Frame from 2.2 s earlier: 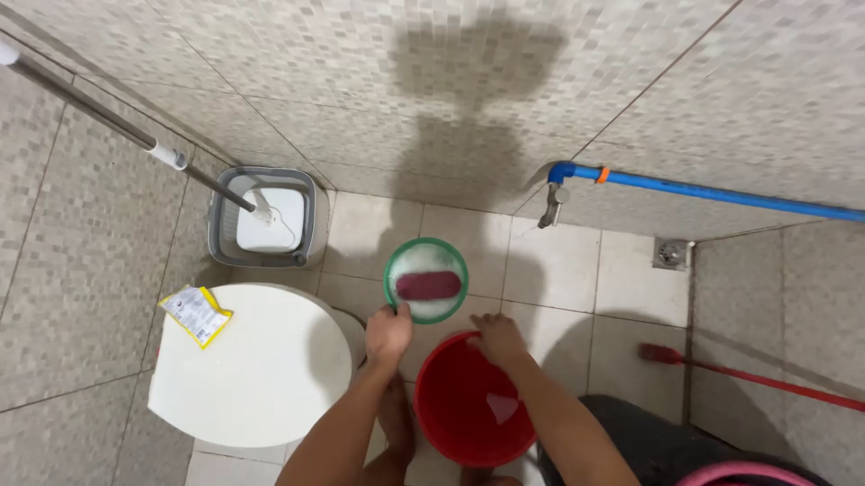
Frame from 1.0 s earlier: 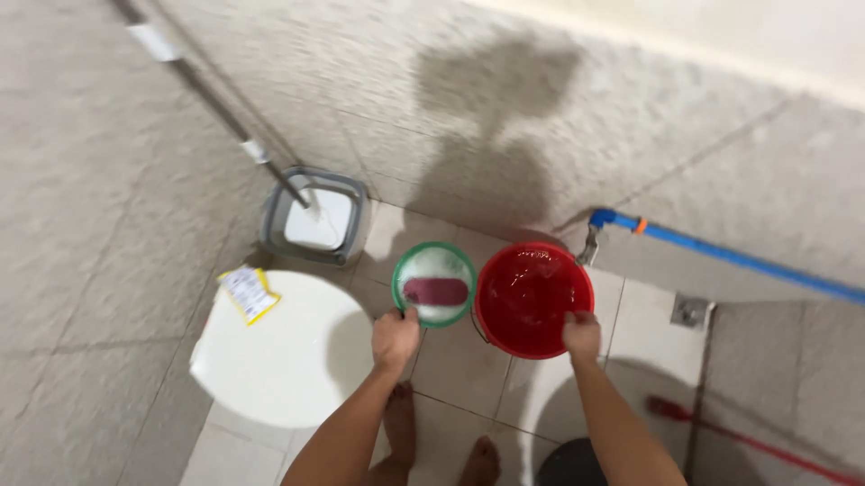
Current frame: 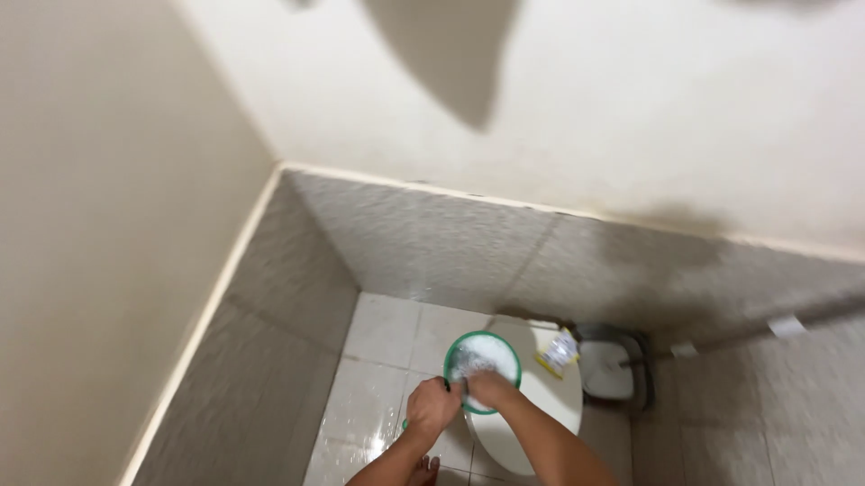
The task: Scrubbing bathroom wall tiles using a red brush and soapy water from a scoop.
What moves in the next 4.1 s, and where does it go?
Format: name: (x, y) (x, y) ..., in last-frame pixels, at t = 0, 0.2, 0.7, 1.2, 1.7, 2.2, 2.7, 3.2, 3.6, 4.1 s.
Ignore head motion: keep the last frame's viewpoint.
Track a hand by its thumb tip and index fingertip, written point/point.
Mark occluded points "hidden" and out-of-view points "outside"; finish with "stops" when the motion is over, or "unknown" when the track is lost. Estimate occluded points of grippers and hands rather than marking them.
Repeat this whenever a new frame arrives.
green water scoop: (482, 370) (453, 385) (394, 406) (343, 440) (321, 398) (329, 380) (343, 379) (341, 376) (326, 381) (336, 350)
red scrub brush: (460, 397) (437, 389) (389, 397) (339, 428) (337, 371) (341, 268) (352, 252) (347, 244) (328, 198) (343, 292)
left hand: (459, 381)/(445, 393) (430, 404)/(421, 414) (378, 432)/(380, 446) (327, 465)/(331, 484) (308, 426)/(311, 439) (315, 411)/(318, 422) (327, 408)/(329, 421) (323, 404)/(328, 417) (310, 410)/(314, 421) (323, 370)/(327, 381)
right hand: (472, 389)/(473, 385) (443, 399)/(427, 378) (398, 414)/(388, 382) (336, 439)/(343, 412) (332, 357)/(345, 347) (342, 242)/(357, 235) (351, 236)/(360, 235) (341, 234)/(359, 228) (316, 202)/(342, 189) (343, 284)/(351, 274)

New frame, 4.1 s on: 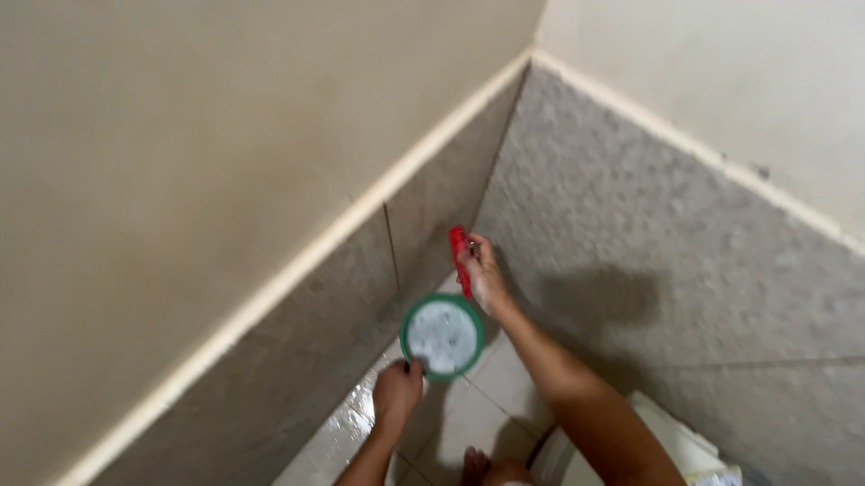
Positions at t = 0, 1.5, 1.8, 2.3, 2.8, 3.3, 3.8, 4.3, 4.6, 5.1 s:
green water scoop: (442, 336) (657, 477) (636, 466) stops
red scrub brush: (461, 259) (643, 460) (644, 385) (435, 187) (484, 138) (472, 223) (423, 197) (278, 281) (443, 194) (434, 218)
left hand: (416, 358)/(415, 373) (624, 441)/(598, 436) (568, 368)/(558, 364) (411, 326)/(405, 296) (381, 324)/(378, 294) (380, 326)/(376, 300) (385, 326)/(383, 301) (417, 335)/(411, 311) (400, 341)/(401, 319) (338, 364)/(331, 339)
right hand: (469, 248)/(475, 237) (639, 458)/(648, 432) (641, 372)/(628, 377) (431, 190)/(449, 166) (479, 135)/(504, 119) (473, 210)/(486, 206) (412, 202)/(438, 189) (273, 289)/(292, 293) (434, 200)/(452, 188) (424, 222)/(448, 210)

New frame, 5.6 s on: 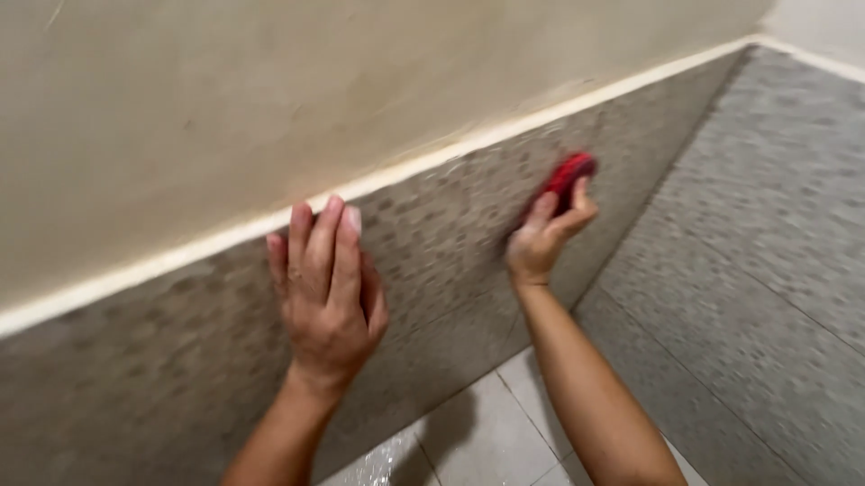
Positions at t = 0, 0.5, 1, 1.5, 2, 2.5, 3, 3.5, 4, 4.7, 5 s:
red scrub brush: (561, 188) (554, 192) (461, 199) (557, 172) (587, 179) (522, 251) (365, 338) (584, 283) (434, 308) (551, 227) (250, 335)
left hand: (353, 252)/(339, 213) (349, 225)/(335, 170) (241, 256)/(234, 225) (238, 263)/(226, 215) (282, 243)/(260, 212) (283, 227)/(268, 218) (265, 248)/(264, 240) (271, 242)/(268, 228) (276, 237)/(263, 218) (250, 234)/(231, 197) (131, 269)/(126, 213)
right hand: (547, 196)/(583, 181) (532, 200)/(571, 181) (437, 216)/(470, 181) (542, 165)/(568, 158) (578, 175)/(604, 173) (507, 251)/(506, 230) (374, 355)/(358, 344) (583, 270)/(589, 264) (425, 317)/(425, 307) (537, 223)/(567, 215) (253, 327)/(225, 297)

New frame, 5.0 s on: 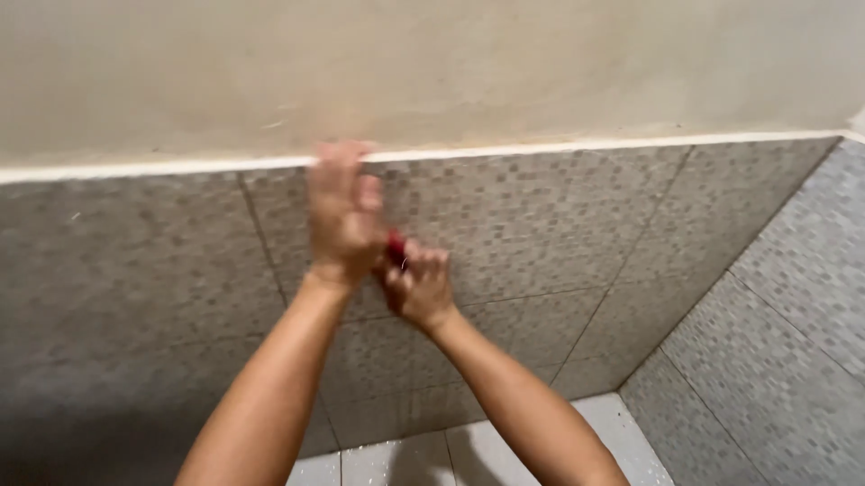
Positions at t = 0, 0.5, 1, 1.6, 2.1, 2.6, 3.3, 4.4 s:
red scrub brush: (395, 259) (357, 218) (290, 206) (360, 189) (394, 182) (647, 230) (594, 199) (626, 288)
left hand: (377, 180)/(377, 151) (224, 189)/(236, 170) (181, 175)/(214, 147) (238, 169)/(260, 154) (325, 176)/(334, 156) (407, 174)/(403, 163) (412, 191)/(391, 186) (350, 168)/(354, 192)
right hand: (398, 254)/(385, 229) (356, 223)/(367, 222) (301, 232)/(272, 211) (348, 208)/(345, 185) (398, 208)/(369, 185) (640, 222)/(654, 216) (571, 220)/(595, 212) (635, 276)/(645, 279)

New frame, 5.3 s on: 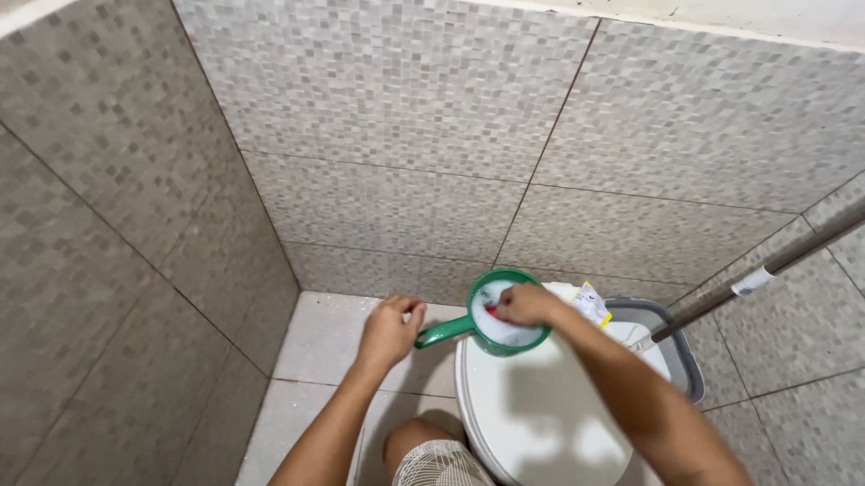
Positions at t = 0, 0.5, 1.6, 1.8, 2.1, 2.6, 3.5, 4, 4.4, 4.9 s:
red scrub brush: (496, 309) (460, 255) (146, 90) (262, 215) (148, 69) (282, 276) (228, 248) (218, 290) outside (233, 336)
left hand: (419, 305)/(417, 302) (213, 302)/(201, 289) outside outside outside outside outside outside outside outside
right hand: (496, 315)/(500, 310) (443, 240)/(443, 259) (138, 106)/(158, 79) (255, 211)/(268, 202) (134, 74)/(151, 46) (280, 249)/(283, 247) (219, 233)/(229, 228) (209, 280)/(214, 272) outside (232, 298)/(236, 296)

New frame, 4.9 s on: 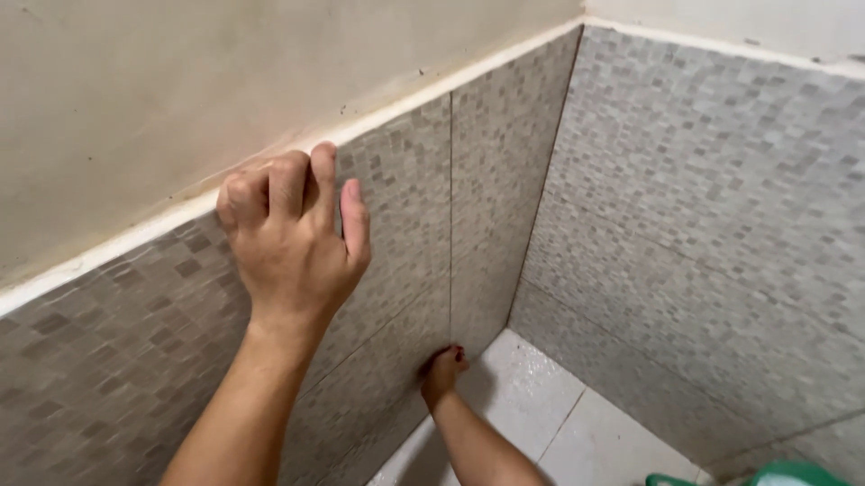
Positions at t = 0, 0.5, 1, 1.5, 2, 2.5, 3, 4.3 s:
red scrub brush: (447, 356) (513, 197) (477, 219) (438, 366) (354, 208) (438, 239) (427, 256) (312, 333)
left hand: (344, 192)/(320, 164) (344, 184)/(314, 161) (339, 185)/(311, 161) (294, 244)/(235, 188) (235, 245)/(209, 198) (212, 249)/(187, 210) (60, 302)/(15, 260) outside
right hand: (467, 327)/(464, 325) (509, 191)/(518, 183) (465, 210)/(470, 199) (450, 336)/(442, 338) (333, 226)/(363, 199) (431, 234)/(452, 227) (417, 264)/(449, 240) (295, 339)/(301, 326)

